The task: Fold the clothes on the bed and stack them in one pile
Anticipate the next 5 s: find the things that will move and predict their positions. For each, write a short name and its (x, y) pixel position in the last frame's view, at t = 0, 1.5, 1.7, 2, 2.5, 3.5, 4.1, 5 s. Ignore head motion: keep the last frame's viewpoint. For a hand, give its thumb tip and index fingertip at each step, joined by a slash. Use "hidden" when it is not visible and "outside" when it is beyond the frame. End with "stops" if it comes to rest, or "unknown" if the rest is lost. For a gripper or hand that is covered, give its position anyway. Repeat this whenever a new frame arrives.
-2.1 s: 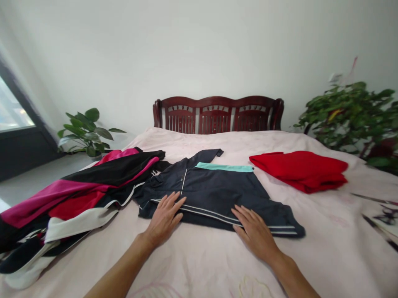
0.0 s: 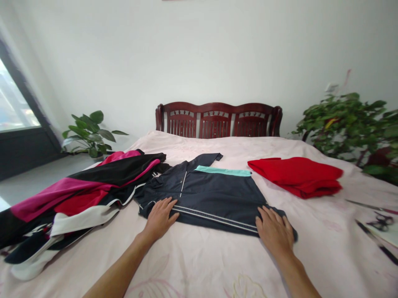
navy track jacket with white stripes: (211, 199) (211, 199) (211, 199) (207, 197) (208, 192) (205, 202) (203, 200) (205, 203)
left hand: (177, 212)/(177, 200) (190, 206)/(192, 197) (185, 189)/(187, 189) (183, 163)/(178, 160) (182, 162)/(179, 164) (178, 179)/(172, 183) (175, 176)/(173, 183) (181, 181)/(181, 182)

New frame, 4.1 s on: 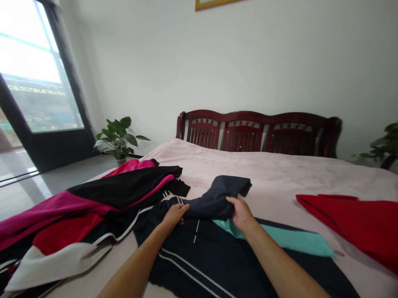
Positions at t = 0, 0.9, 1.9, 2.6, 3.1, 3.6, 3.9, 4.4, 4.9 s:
navy track jacket with white stripes: (227, 252) (233, 268) (246, 267) (252, 273) (261, 291) stops
left hand: (190, 203)/(186, 213) (196, 213)/(196, 213) (189, 221)/(194, 219) (215, 228)/(218, 216) (204, 234)/(201, 215) (191, 247)/(192, 230) (190, 246)/(191, 229) (189, 246)/(190, 229) (188, 245)/(189, 234)
right hand: (226, 199)/(227, 192) (240, 223)/(240, 219) (309, 245)/(309, 240) (302, 243)/(299, 225) (287, 263)/(289, 249) outside/(287, 282) outside/(288, 283) stops

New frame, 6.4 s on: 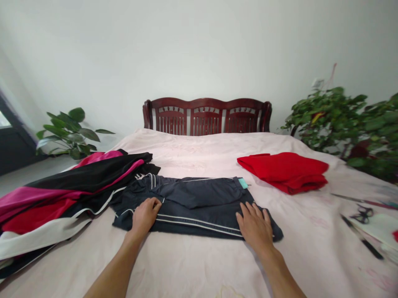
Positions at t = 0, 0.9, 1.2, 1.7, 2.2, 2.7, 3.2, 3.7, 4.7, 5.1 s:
left hand: (159, 203)/(159, 207) (158, 182)/(155, 188) (157, 182)/(155, 186) (156, 184)/(155, 187) (158, 184)/(160, 183) (182, 195)/(176, 184) unknown
right hand: (240, 213)/(241, 204) (193, 210)/(190, 208) (192, 208)/(190, 210) (193, 209)/(189, 208) (192, 210)/(188, 207) (188, 210)/(188, 201) (209, 201)/(215, 193) (215, 201)/(221, 192) stops

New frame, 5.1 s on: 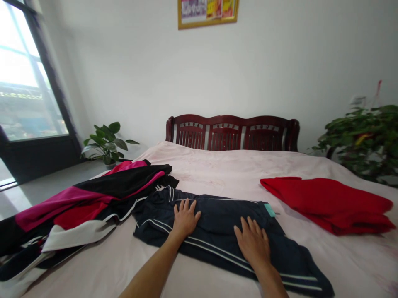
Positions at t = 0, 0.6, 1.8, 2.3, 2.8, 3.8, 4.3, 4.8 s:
navy track jacket with white stripes: (221, 231) (221, 231) (221, 231) (220, 229) (211, 226) (189, 219) (189, 220) (225, 238)
left hand: (199, 211)/(195, 201) (199, 212)/(195, 201) (198, 210)/(195, 202) (245, 239)/(243, 217) (255, 227)/(253, 199) (202, 216)/(204, 206) (203, 219)/(204, 207) (249, 238)/(244, 219)
right hand: (237, 228)/(242, 218) (237, 228)/(242, 218) (287, 235)/(287, 236) (282, 232)/(278, 238) (254, 203)/(249, 208) (184, 260)/(177, 245) (219, 219)/(216, 218) (269, 240)/(267, 232)

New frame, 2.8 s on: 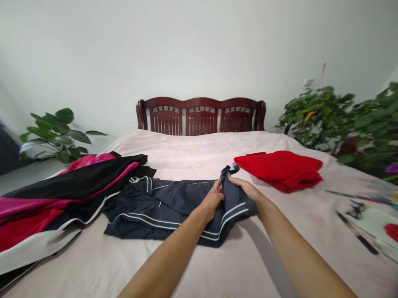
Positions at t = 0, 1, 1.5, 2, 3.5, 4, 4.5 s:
navy track jacket with white stripes: (187, 209) (169, 205) (169, 206) (204, 215) (205, 214) (201, 215) (190, 213)
left hand: (229, 200)/(227, 176) (182, 199)/(183, 190) (183, 203)/(184, 191) (225, 210)/(220, 195) (217, 204)/(211, 192) (220, 201)/(216, 188) (164, 184)/(180, 190)
right hand: (228, 180)/(223, 185) (164, 245)/(156, 233) (197, 200)/(195, 199) (241, 208)/(239, 202) (240, 196)/(234, 198) unknown

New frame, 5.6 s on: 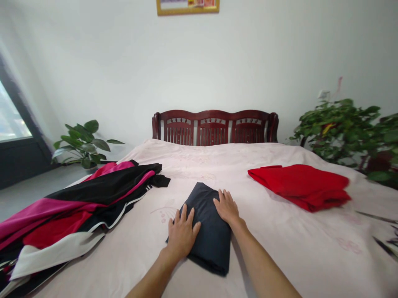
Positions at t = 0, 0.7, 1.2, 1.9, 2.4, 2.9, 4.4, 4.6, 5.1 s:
navy track jacket with white stripes: (205, 228) (205, 228) (202, 225) (251, 195) (306, 170) (306, 181) stops
black and magenta jacket: (73, 195) (73, 195) (73, 195) (73, 195) (73, 195) (73, 195) (69, 201) (92, 199) (167, 193)
left hand: (199, 223)/(193, 209) (200, 203)/(198, 193) (185, 214)/(184, 203) (181, 214)/(179, 205) (180, 215)/(179, 207) (182, 216)/(183, 209) (56, 218)/(37, 219) unknown
right hand: (215, 199)/(219, 190) (211, 232)/(211, 218) (222, 216)/(218, 216) (265, 190)/(266, 183) (317, 171)/(319, 169) (283, 210)/(283, 201) (234, 227)/(233, 216) (234, 227)/(233, 217) (238, 222)/(238, 214)

